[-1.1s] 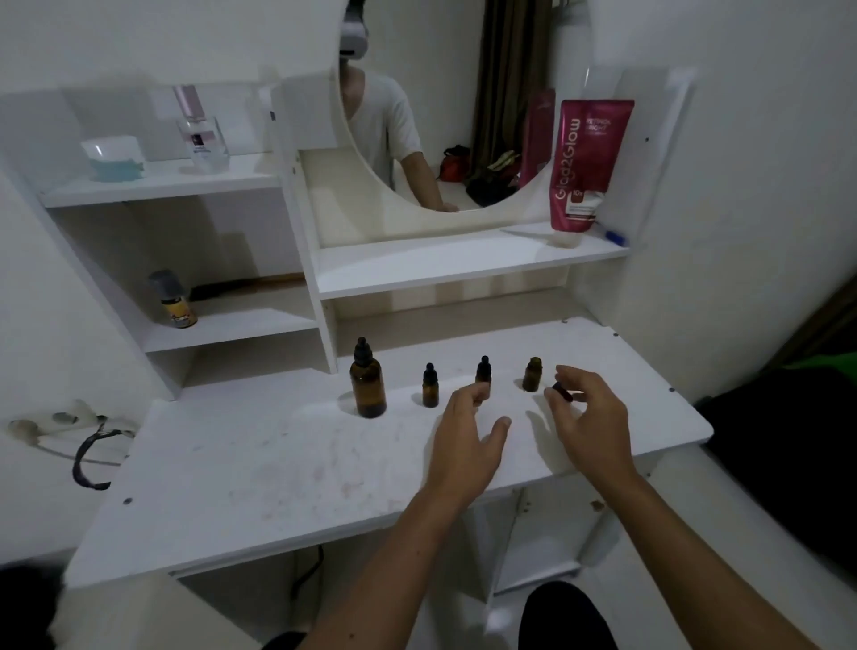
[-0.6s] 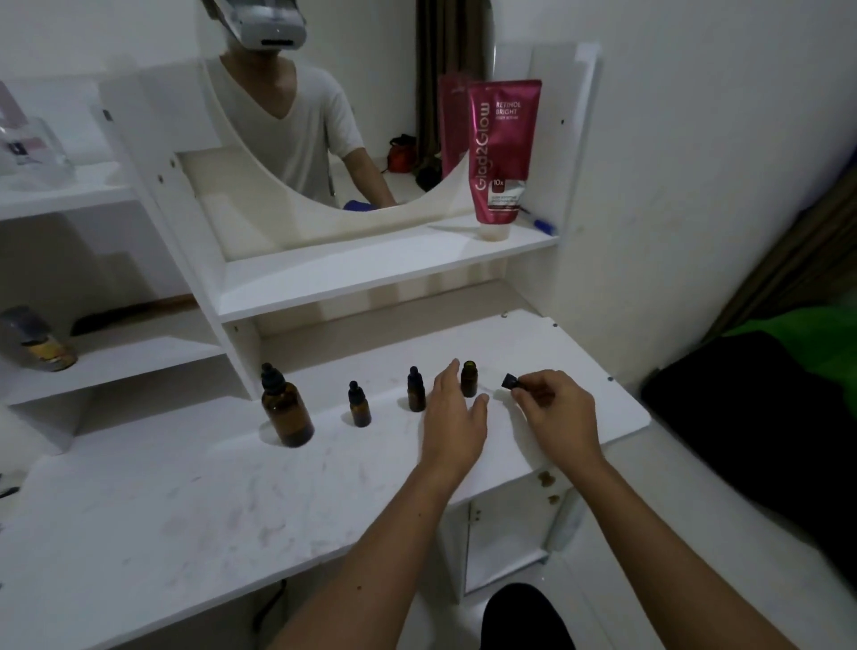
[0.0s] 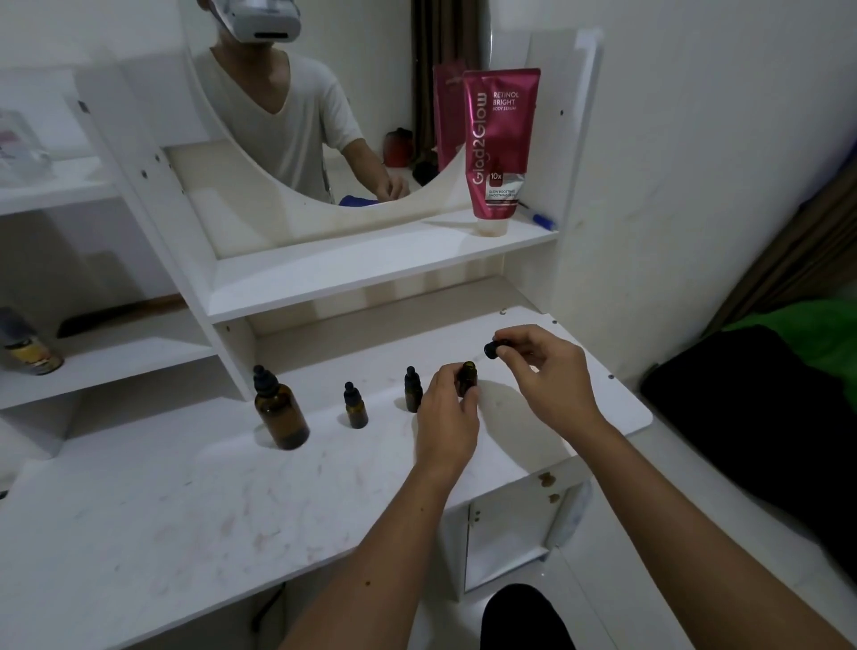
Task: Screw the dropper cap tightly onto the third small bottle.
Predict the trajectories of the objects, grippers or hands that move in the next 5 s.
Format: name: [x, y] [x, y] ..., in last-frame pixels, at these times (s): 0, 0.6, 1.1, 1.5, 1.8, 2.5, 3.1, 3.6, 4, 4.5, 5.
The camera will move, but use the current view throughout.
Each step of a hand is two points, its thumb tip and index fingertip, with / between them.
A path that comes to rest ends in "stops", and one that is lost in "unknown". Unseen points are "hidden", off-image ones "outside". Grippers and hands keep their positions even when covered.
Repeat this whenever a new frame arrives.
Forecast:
small black dropper cap: [493, 350] [468, 362] [465, 369] [469, 361] stops
left hand: [472, 387]/[467, 367] [469, 383]/[469, 369] [468, 388]/[468, 374] [468, 382]/[470, 368] [469, 383]/[469, 367] [470, 384]/[471, 369] [471, 384]/[468, 374] [473, 402]/[453, 372] [375, 452]/[364, 427] [289, 432]/[255, 402] [284, 431]/[271, 404]
right hand: [506, 351]/[499, 336] [481, 360]/[465, 344] [474, 367]/[463, 351] [478, 362]/[466, 344] [478, 361]/[467, 342] [479, 366]/[467, 348] [475, 369]/[473, 366] [483, 362]/[483, 341] [387, 376]/[387, 348] [280, 384]/[263, 353] [271, 380]/[267, 353]

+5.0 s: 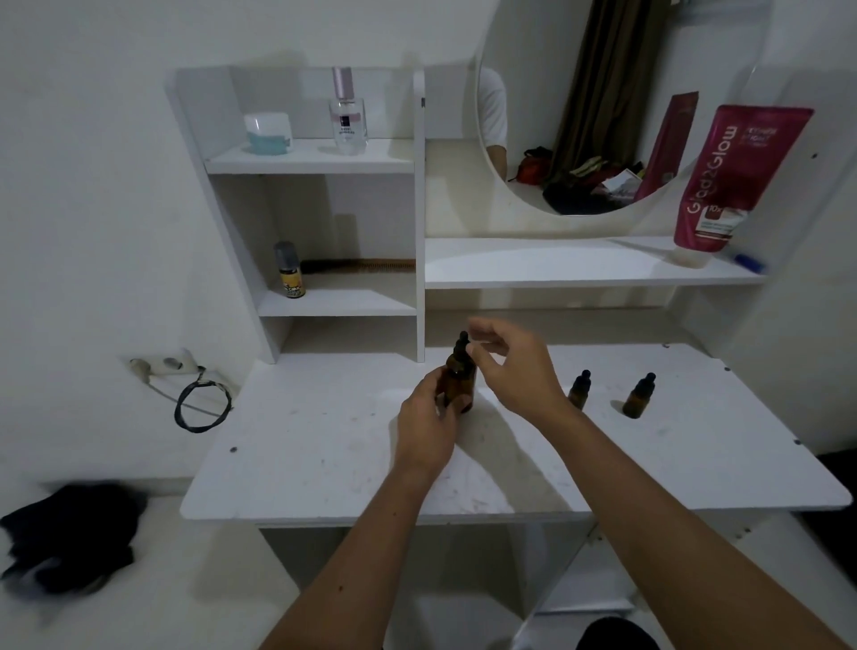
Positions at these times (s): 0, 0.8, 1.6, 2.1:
right hand: [472, 347]/[470, 323] [471, 355]/[464, 340] [465, 352]/[467, 341] [465, 361]/[474, 332]

